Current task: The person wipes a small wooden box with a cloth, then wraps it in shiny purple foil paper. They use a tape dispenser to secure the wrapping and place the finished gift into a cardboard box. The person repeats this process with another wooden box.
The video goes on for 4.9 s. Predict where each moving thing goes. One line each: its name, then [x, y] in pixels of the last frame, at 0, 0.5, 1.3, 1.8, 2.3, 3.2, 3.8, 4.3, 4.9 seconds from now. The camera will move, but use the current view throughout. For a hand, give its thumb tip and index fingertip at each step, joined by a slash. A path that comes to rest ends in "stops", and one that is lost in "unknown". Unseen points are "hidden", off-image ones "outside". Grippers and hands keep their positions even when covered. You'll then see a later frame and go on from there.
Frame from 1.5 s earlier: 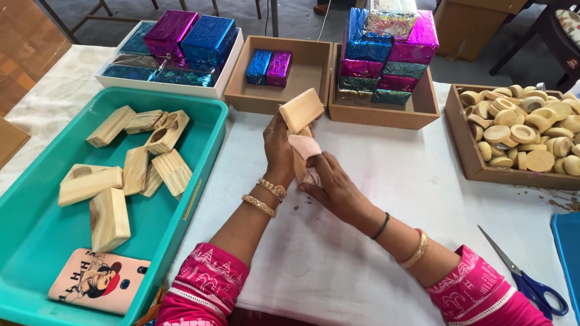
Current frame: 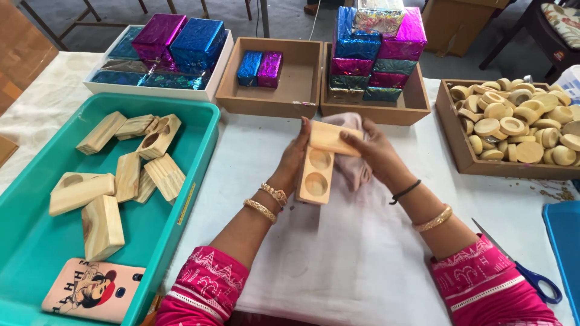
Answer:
pale pink cloth: [352, 163] [370, 156] [378, 170] [378, 170] [386, 150] [362, 148] [395, 154] [433, 152] [533, 144]
small round wooden cup: hidden hidden [531, 107] [339, 144] [332, 145] [333, 147] [329, 162] stops
left hand: [305, 118]/[327, 132] [335, 151]/[326, 138] [318, 145]/[307, 124] [350, 159]/[346, 129] [342, 153]/[333, 135] [343, 155]/[326, 124] [333, 173]/[328, 155] [338, 171]/[337, 157] [335, 163]/[331, 162]
right hand: [344, 133]/[341, 123] [371, 127]/[376, 133] [519, 107]/[524, 100] [346, 134]/[352, 126] [386, 147]/[378, 140] [349, 139]/[346, 134] [391, 127]/[398, 134] [425, 125]/[433, 118] [548, 105]/[561, 95]

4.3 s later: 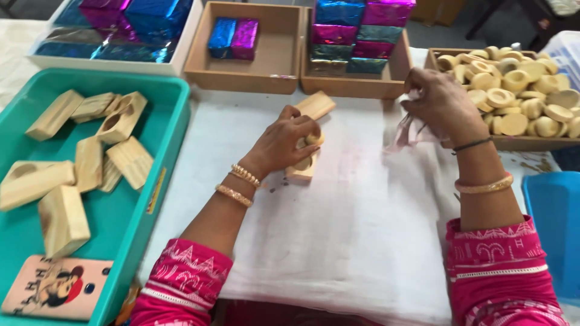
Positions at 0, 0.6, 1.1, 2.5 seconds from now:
pale pink cloth: [412, 127] [509, 116] [500, 96] [348, 148]
small round wooden cup: hidden [533, 71] [510, 46] [316, 133]
left hand: [317, 149]/[316, 135] [313, 141]/[310, 141] [324, 133]/[322, 116] [329, 145]/[315, 127]
right hand: [404, 100]/[413, 92] [525, 76]/[538, 66] [514, 62]/[524, 49] [341, 111]/[346, 113]

